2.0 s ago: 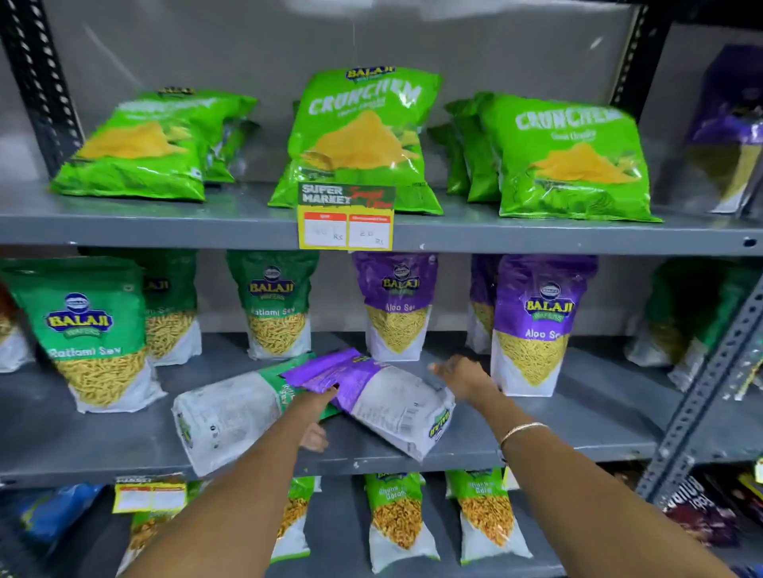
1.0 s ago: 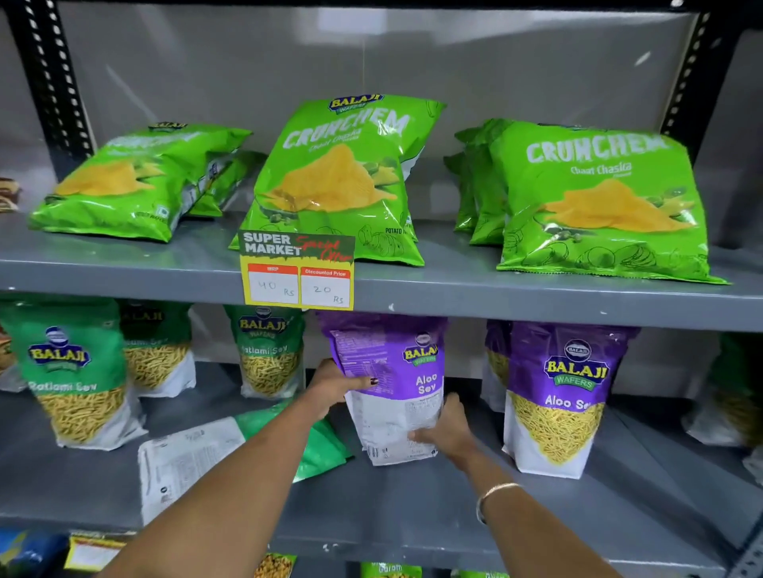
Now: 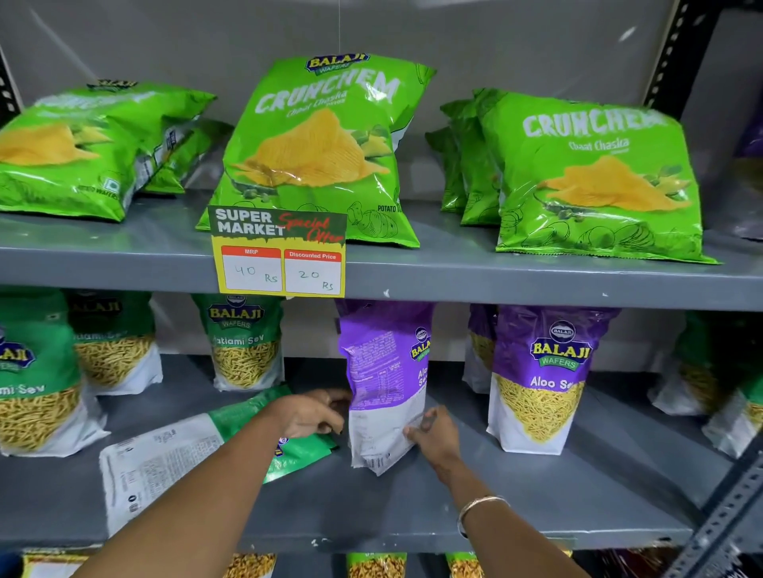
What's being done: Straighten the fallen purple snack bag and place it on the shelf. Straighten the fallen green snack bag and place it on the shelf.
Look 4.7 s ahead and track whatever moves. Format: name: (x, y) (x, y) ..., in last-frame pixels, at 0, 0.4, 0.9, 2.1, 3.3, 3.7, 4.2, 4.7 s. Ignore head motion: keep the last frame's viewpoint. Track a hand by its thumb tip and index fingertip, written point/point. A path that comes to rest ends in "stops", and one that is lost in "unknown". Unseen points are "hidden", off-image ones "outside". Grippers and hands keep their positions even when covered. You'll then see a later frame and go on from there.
green Ratlami Sev bag: (209, 453) (209, 453) (209, 453) (209, 453) (221, 445) (231, 373) (227, 370) (208, 375)
left hand: (339, 438)/(362, 411) (367, 424)/(365, 400) (379, 424)/(364, 383) (375, 425)/(358, 396) (139, 461)/(130, 453) (173, 430)/(186, 398) (183, 435)/(185, 398) (158, 429)/(177, 418)
right hand: (405, 436)/(420, 421) (380, 464)/(403, 414) (366, 462)/(396, 402) (406, 442)/(415, 398) (272, 416)/(275, 418) (247, 341)/(262, 332) (219, 400)/(264, 394) (139, 445)/(236, 409)

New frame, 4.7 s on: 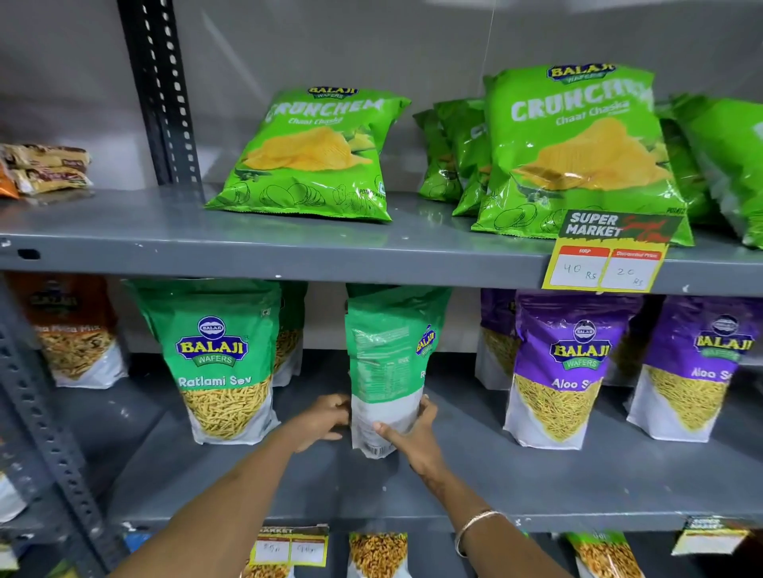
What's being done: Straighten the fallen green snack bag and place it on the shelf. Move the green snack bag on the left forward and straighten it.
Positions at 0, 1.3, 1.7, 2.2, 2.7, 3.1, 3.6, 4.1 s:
green Ratlami Sev bag: (391, 367) (403, 366) (407, 366) (402, 362) stops
green Ratlami Sev bag: (217, 360) (217, 360) (217, 360) (228, 358) (223, 382) (200, 409) (186, 412) (186, 412)
left hand: (355, 417)/(365, 408) (379, 412)/(363, 388) (372, 419)/(352, 410) (227, 425)/(190, 402) (196, 453)/(186, 427) (177, 489)/(169, 448) (278, 507)/(255, 539) (383, 425)/(362, 409)
right hand: (363, 432)/(414, 399) (413, 420)/(421, 385) (411, 424)/(424, 413) (252, 424)/(282, 391) (225, 437)/(260, 411) (212, 465)/(254, 427) (341, 455)/(384, 436) (414, 433)/(425, 404)

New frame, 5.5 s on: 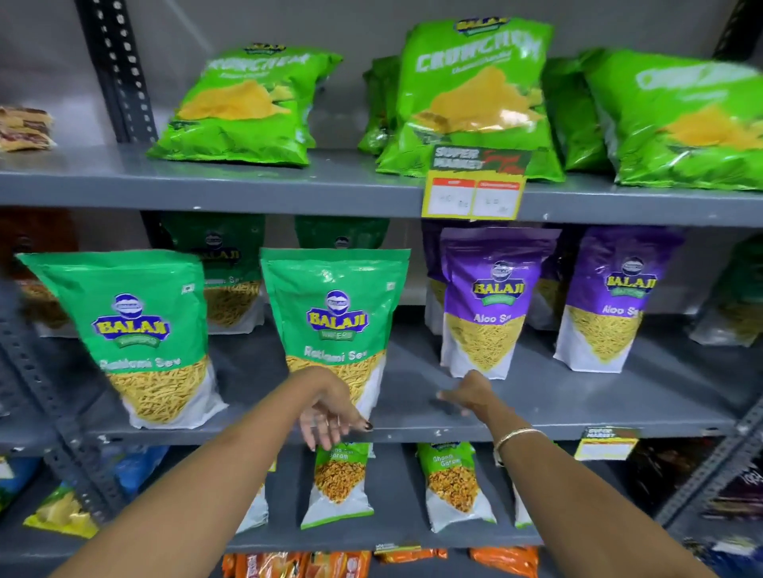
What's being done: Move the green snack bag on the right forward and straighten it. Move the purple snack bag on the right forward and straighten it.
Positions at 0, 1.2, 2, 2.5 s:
purple Aloo Sev bag: (489, 301) (509, 333) (500, 336) (500, 336)
left hand: (363, 424)/(344, 434) (517, 390)/(469, 363) (627, 353)/(596, 310) (606, 350)/(591, 333)
right hand: (432, 394)/(453, 393) (520, 402)/(517, 370) (624, 352)/(654, 336) (633, 354)/(627, 338)

